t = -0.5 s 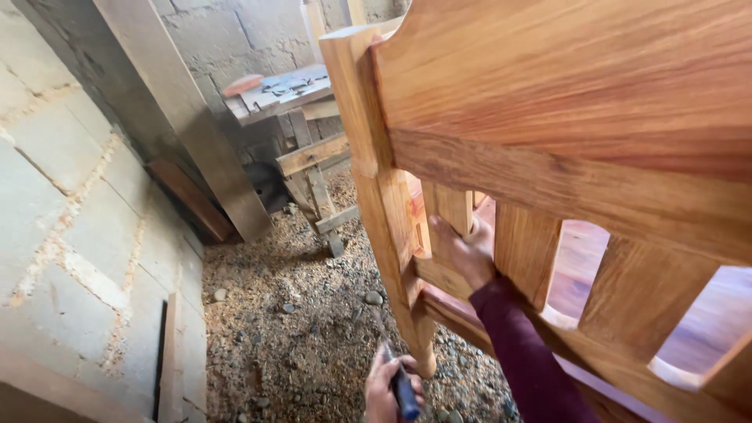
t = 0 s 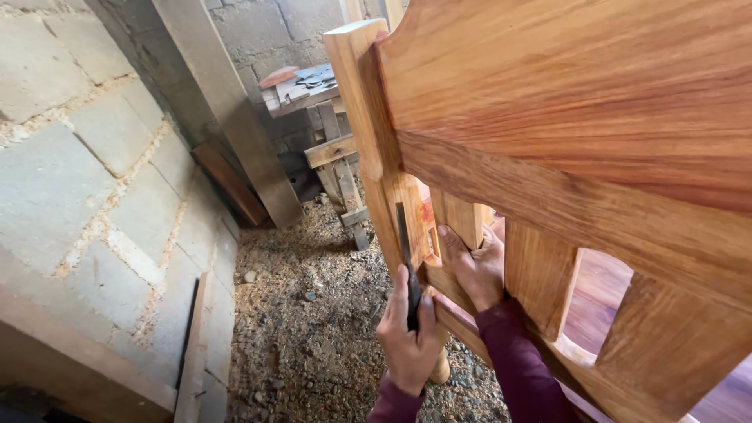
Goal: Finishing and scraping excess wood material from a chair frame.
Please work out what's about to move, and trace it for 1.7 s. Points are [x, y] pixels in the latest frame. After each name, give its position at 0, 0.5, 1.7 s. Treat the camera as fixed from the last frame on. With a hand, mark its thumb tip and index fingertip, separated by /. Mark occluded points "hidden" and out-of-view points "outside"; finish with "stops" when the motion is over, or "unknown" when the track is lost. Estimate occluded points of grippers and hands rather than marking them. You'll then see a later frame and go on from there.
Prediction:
chisel with dark blue handle: [408, 266] [417, 236] [414, 234]
left hand: [423, 297]/[399, 268] [430, 263]/[413, 238] [427, 257]/[412, 238]

